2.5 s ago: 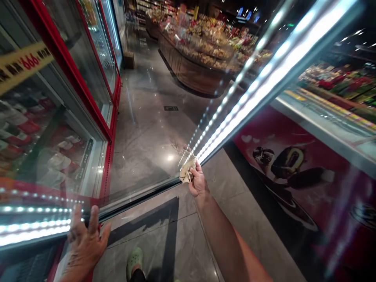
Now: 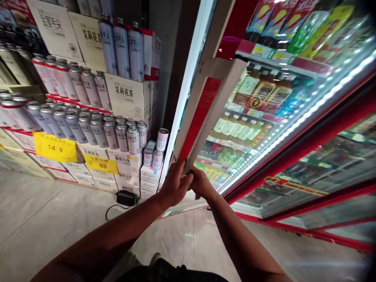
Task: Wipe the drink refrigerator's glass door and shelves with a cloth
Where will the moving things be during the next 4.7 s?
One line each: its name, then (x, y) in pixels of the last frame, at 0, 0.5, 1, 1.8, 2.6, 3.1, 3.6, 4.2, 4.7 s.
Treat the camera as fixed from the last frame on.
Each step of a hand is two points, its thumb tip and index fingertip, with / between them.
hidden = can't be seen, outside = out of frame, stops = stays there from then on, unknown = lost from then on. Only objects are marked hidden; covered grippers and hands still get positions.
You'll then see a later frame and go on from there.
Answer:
folded brown cloth: (197, 193) (186, 162) (201, 120) (207, 49) outside outside outside outside outside
red-framed glass refrigerator door: (253, 121) (241, 117) (253, 82) stops
left hand: (190, 176)/(186, 160) (181, 136)/(175, 129) (177, 126)/(176, 123) (183, 103)/(182, 86) (204, 69)/(204, 47) (198, 66)/(204, 51) (196, 62)/(204, 50) (229, 38)/(239, 11) (247, 15)/outside
right hand: (182, 176)/(180, 171) (183, 161)/(185, 156) (201, 119)/(207, 115) (209, 64)/(202, 52) outside unknown

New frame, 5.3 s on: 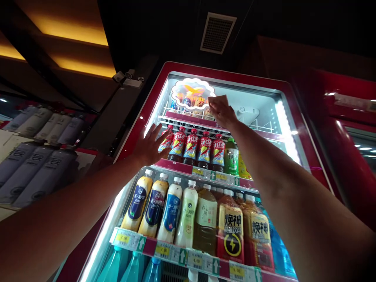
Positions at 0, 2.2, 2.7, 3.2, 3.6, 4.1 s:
folded brown cloth: (218, 103) (288, 131) (276, 126) (264, 122) (255, 119) (230, 114)
right hand: (214, 107)/(214, 103) (284, 134)/(276, 127) unknown

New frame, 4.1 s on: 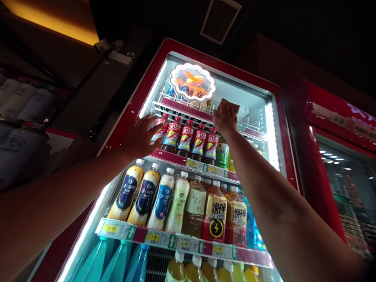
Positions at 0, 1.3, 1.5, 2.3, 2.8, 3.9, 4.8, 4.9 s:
folded brown cloth: (229, 109) (182, 93) (189, 92) (151, 91) (169, 96) (209, 110) (252, 127) (261, 129)
left hand: (161, 138)/(162, 126) (161, 144)/(162, 126) (164, 147)/(161, 126) (149, 154)/(145, 133) (153, 154)/(145, 133) (154, 154)/(147, 134) (156, 156)/(150, 137) (157, 156)/(149, 137)
right hand: (217, 111)/(223, 106) (173, 97)/(179, 90) (175, 95)/(178, 90) (143, 97)/(146, 89) (155, 103)/(159, 94) (204, 118)/(202, 109) (247, 133)/(245, 124) (254, 135)/(251, 126)

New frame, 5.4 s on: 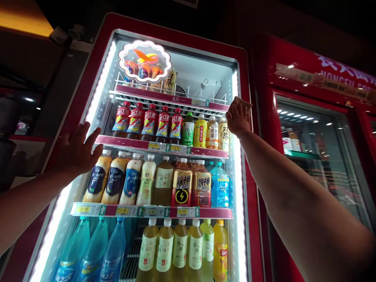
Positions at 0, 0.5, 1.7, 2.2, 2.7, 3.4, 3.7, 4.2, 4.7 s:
folded brown cloth: (241, 107) (239, 110) (209, 105) (173, 102) (153, 102) (134, 91) (134, 88) (108, 88) (93, 102)
left hand: (103, 145)/(100, 128) (102, 145)/(98, 129) (101, 145)/(101, 130) (101, 145)/(102, 130) (101, 145)/(102, 129) (101, 145)/(102, 130) (102, 146)/(102, 130) (102, 146)/(100, 128) (101, 145)/(91, 125)
right hand: (225, 113)/(230, 105) (225, 117)/(227, 108) (194, 112)/(196, 103) (171, 110)/(169, 102) (148, 110)/(147, 104) (128, 100)/(128, 90) (121, 97)/(122, 87) (93, 99)/(100, 90) (97, 118)/(90, 104)

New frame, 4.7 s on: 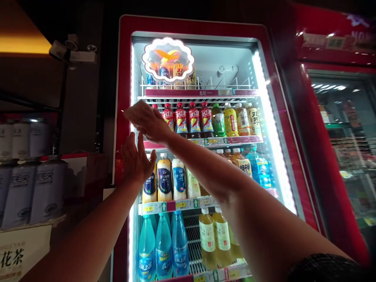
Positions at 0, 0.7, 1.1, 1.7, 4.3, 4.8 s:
folded brown cloth: (136, 111) (197, 98) (215, 98) (234, 103) (266, 112) (247, 114)
right hand: (143, 126)/(133, 113) (187, 112)/(184, 101) (207, 111)/(202, 102) (231, 112)/(225, 104) (262, 122)/(254, 114) (245, 124)/(237, 116)

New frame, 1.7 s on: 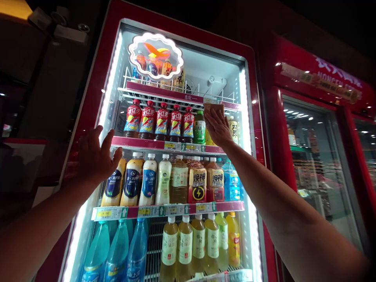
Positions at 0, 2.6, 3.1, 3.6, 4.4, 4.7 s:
folded brown cloth: (214, 111) (242, 126) (225, 124) (223, 120) (208, 117) (200, 120)
right hand: (210, 120)/(206, 111) (237, 134)/(232, 125) (222, 134)/(216, 125) (218, 130)/(213, 120) (201, 129)/(197, 117) (196, 131)/(191, 120)

